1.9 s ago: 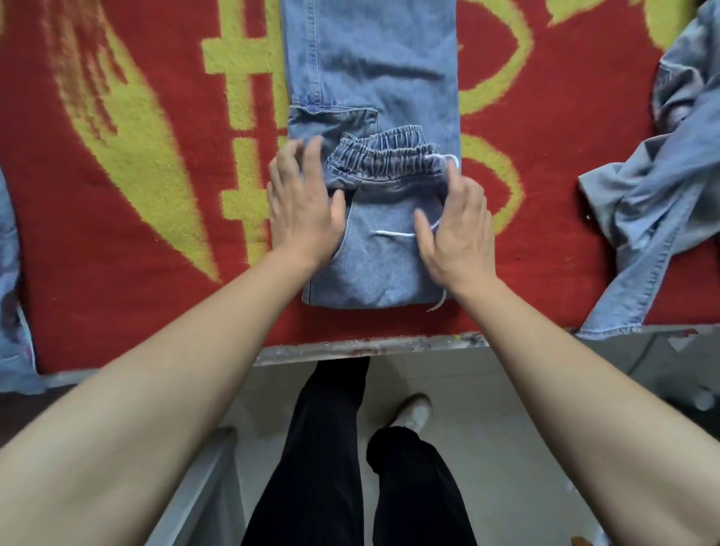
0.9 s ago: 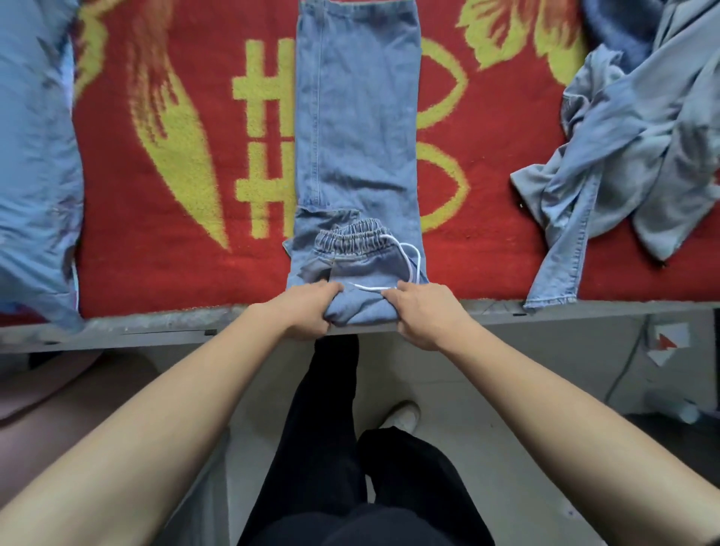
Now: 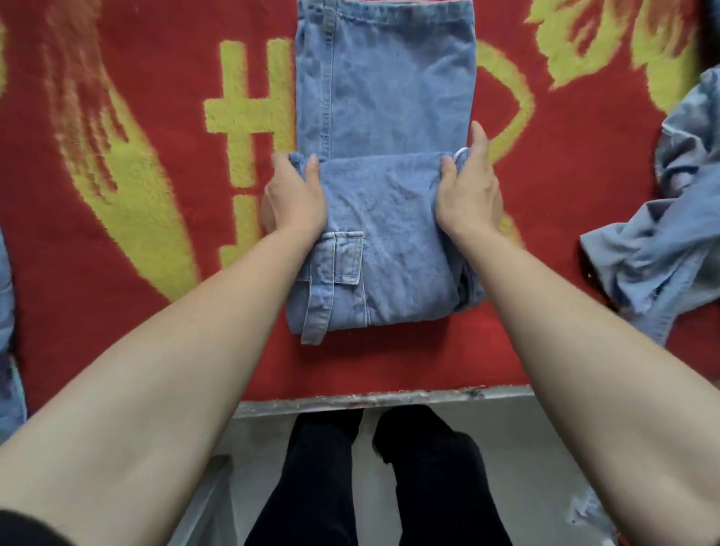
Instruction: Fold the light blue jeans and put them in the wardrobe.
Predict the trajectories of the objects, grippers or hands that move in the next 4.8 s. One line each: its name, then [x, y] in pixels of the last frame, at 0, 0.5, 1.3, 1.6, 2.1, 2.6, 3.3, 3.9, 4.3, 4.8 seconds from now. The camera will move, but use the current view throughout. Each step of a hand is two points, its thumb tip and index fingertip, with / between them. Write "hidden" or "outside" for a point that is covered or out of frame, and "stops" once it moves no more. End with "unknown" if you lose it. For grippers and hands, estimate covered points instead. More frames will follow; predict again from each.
light blue cargo jeans: [382, 197] [377, 195] [382, 195] [385, 195] [381, 249] [378, 254] [397, 334] hidden hidden hidden
left hand: [308, 155]/[292, 164] [308, 153]/[290, 169] [344, 30]/[313, 16] [322, 66]/[318, 66] [309, 328]/[312, 313] [363, 203]/[359, 161] [353, 314]/[362, 267] unknown
right hand: [451, 156]/[479, 124] [442, 171]/[460, 150] [438, 28]/[450, 39] [466, 68]/[459, 64] [473, 321]/[462, 309] [406, 205]/[412, 178] [435, 320]/[411, 273] unknown

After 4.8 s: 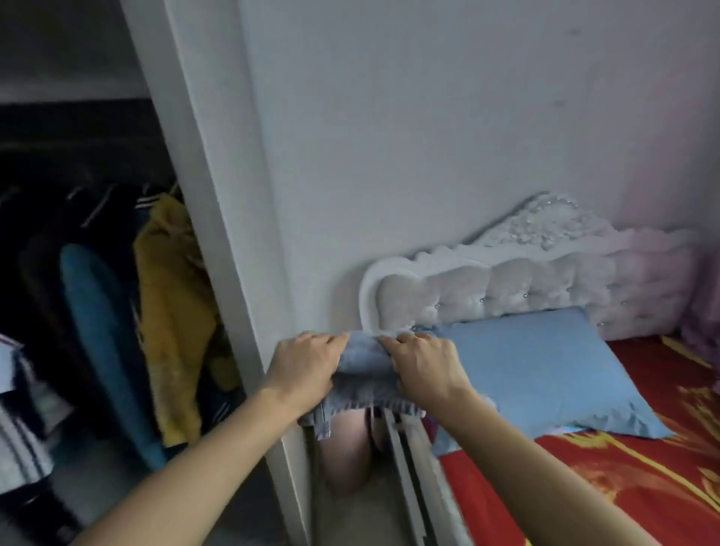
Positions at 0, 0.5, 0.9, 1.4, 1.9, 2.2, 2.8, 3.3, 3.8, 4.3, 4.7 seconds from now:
light blue cargo jeans: [364, 377] outside outside outside [56, 48] [35, 52] [77, 56] [75, 56] outside outside hidden
left hand: [326, 388]/[342, 347] outside outside outside [48, 53]/[50, 35] [41, 76]/[33, 63] [62, 72]/[76, 63] [49, 72]/[58, 41] outside outside outside
right hand: [397, 358]/[378, 332] outside outside outside [94, 38]/[97, 23] [91, 70]/[94, 68] [135, 66]/[139, 67] [138, 63]/[147, 54] outside outside unknown

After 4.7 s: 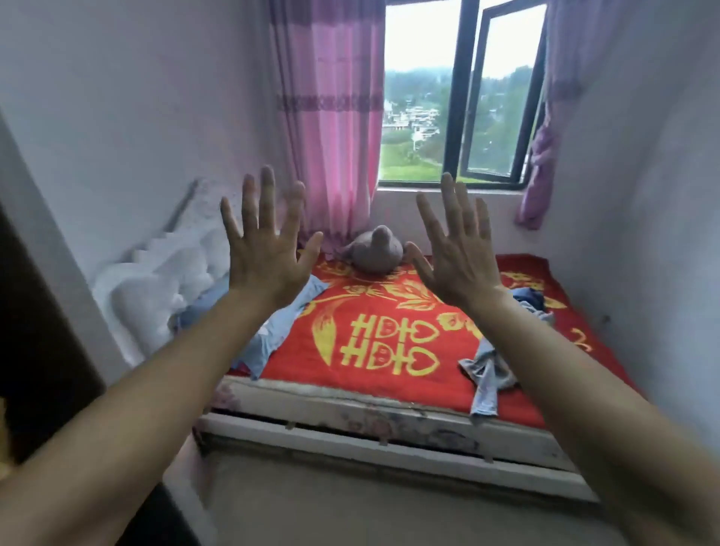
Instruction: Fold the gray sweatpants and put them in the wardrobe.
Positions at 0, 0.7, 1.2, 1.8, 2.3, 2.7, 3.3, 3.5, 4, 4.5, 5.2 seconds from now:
gray sweatpants: [509, 362] [509, 362] [509, 362] [509, 362] [509, 362] [535, 374] [532, 387] [535, 396] [521, 390] [518, 366] [498, 280]
left hand: [317, 235]/[296, 186] [480, 254]/[473, 227] [529, 260]/[523, 239] [548, 337]/[546, 320] [538, 327]/[535, 311] [535, 317]/[523, 309] [542, 345]/[522, 333] [533, 352]/[532, 347] [528, 330]/[521, 331] [534, 287]/[535, 285] [476, 224]/[475, 218]
right hand: [410, 244]/[424, 195] [547, 272]/[558, 247] [595, 279]/[610, 263] [595, 344]/[602, 336] [565, 323]/[580, 320] [555, 327]/[563, 325] [555, 340]/[566, 354] [563, 363]/[574, 364] [556, 349]/[553, 351] [566, 341]/[550, 337] [538, 226]/[542, 227]

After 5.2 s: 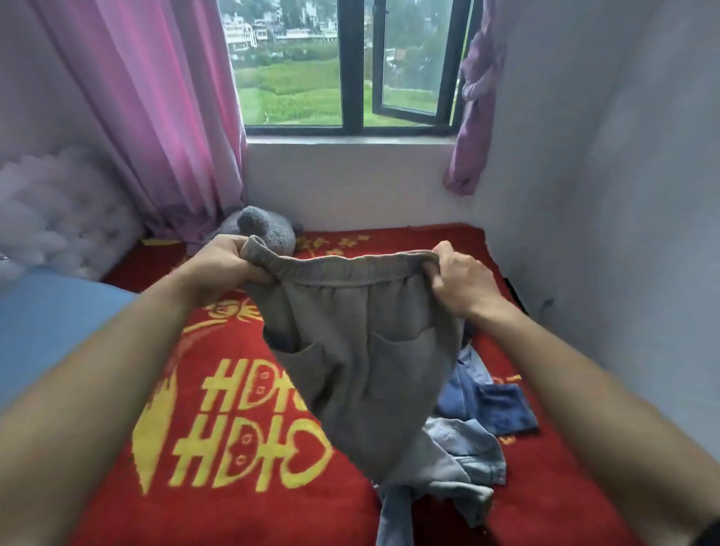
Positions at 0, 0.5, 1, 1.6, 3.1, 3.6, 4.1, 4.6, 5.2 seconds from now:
gray sweatpants: [366, 355] [96, 246] outside [172, 295] [273, 381] [279, 418] [281, 433] [278, 439] [272, 439]
left hand: [274, 290]/[270, 274] outside outside [67, 140]/[75, 129] [170, 504]/[191, 476] outside/[196, 529] [208, 517]/[219, 502] outside/[223, 528] [332, 488]/[318, 491]
right hand: [427, 263]/[436, 261] outside [178, 9]/outside [252, 103]/[248, 87] [298, 513]/[292, 485] [294, 544]/[299, 532] [308, 527]/[301, 505] [293, 528]/[303, 519] [334, 418]/[333, 426]

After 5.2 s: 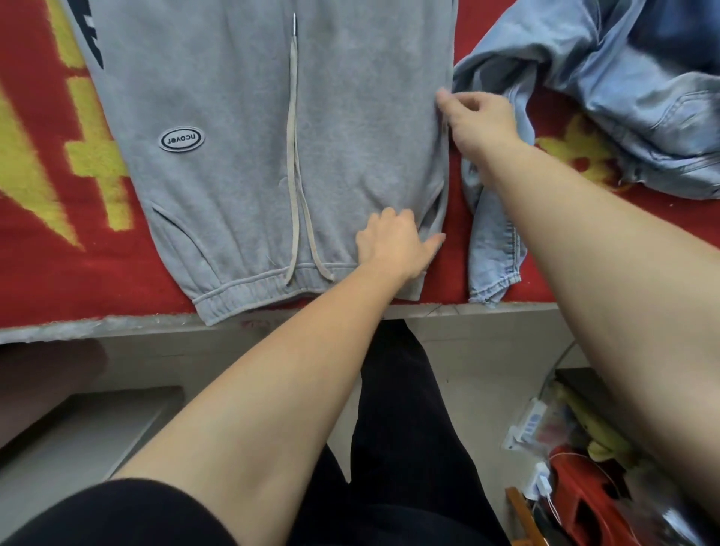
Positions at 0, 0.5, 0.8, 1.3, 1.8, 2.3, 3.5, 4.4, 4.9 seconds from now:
gray sweatpants: [287, 129] [293, 91] [232, 55] [179, 67] [183, 72] [215, 118] [189, 72] outside outside
left hand: [442, 234]/[407, 230] [412, 254]/[409, 249] [279, 251]/[293, 230] [170, 275]/[164, 265] [149, 184]/[145, 194] [193, 245]/[174, 223] [84, 9]/[94, 33] outside outside
right hand: [439, 93]/[433, 110] [429, 89]/[434, 84] [283, 41]/[276, 30] [139, 128]/[127, 97] [220, 63]/[302, 59] [272, 184]/[281, 197] outside outside outside

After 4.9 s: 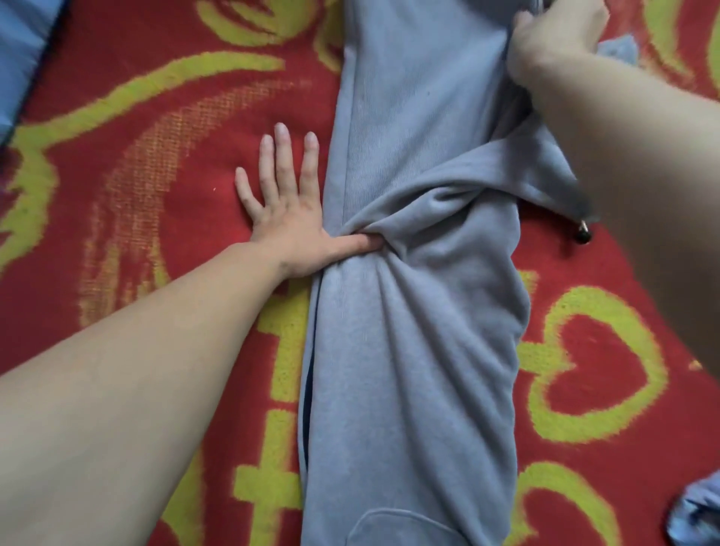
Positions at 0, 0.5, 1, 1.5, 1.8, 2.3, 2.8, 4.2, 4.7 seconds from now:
gray sweatpants: [416, 293] [418, 285] [421, 289] [419, 278] [415, 265] [409, 335] [410, 442] outside outside
left hand: [383, 241]/[306, 131] [382, 233]/[306, 125] [387, 241]/[311, 128] [378, 220]/[309, 128] [340, 183]/[309, 122] [308, 256]/[300, 214] outside outside outside
right hand: [521, 18]/[536, 19] [590, 108]/[570, 134] outside [360, 113]/[368, 56] [384, 79]/[381, 40] [394, 296]/[419, 242] outside outside outside

